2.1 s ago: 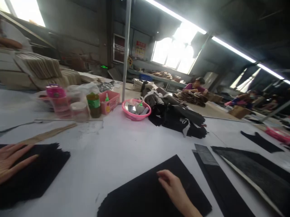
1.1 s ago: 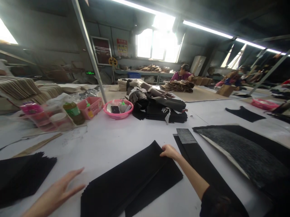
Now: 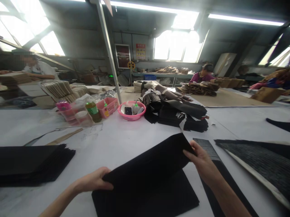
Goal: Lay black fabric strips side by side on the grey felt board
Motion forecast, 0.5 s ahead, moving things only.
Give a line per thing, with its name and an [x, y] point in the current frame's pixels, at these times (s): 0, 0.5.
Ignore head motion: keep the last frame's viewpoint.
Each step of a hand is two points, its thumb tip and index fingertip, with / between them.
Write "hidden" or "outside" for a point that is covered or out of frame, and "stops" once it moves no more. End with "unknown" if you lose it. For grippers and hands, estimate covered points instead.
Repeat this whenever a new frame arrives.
stack of wide black fabric panels: [147, 164] [141, 130]
left hand: [114, 187]/[116, 184] [122, 134]/[119, 133]
right hand: [184, 150]/[186, 151] [163, 131]/[164, 130]

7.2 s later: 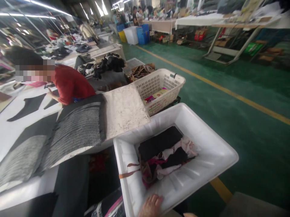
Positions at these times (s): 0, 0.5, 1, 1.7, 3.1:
left hand: outside/[163, 199] [158, 161]/[160, 159] [159, 148]/[157, 149] stops

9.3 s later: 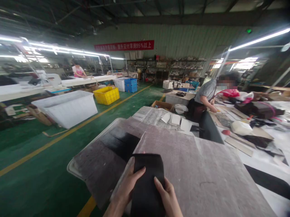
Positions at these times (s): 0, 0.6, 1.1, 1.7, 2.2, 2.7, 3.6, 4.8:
bunch of long black fabric strips: [147, 187] [156, 158] [154, 153] [156, 155] [156, 155] [154, 152] [153, 150] [152, 160]

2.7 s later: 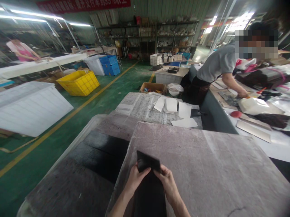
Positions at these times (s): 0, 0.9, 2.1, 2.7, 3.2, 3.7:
bunch of long black fabric strips: [150, 187] [147, 183] [148, 202] [148, 205] [147, 203] [147, 214]
left hand: [149, 171]/[149, 165] [148, 157]/[150, 155] [147, 164]/[142, 152] outside outside/[157, 214] outside
right hand: [156, 171]/[153, 168] [155, 163]/[154, 159] [155, 157]/[155, 155] stops

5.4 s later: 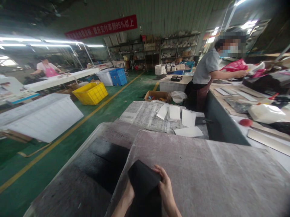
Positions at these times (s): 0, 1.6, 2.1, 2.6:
bunch of long black fabric strips: [145, 190] [146, 183] [147, 180] [144, 192]
left hand: [143, 171]/[146, 172] [145, 179]/[148, 172] [146, 176]/[149, 171] [143, 177]/[144, 169]
right hand: [155, 178]/[153, 171] [151, 172]/[150, 168] [151, 166]/[149, 166] [151, 167]/[149, 164]

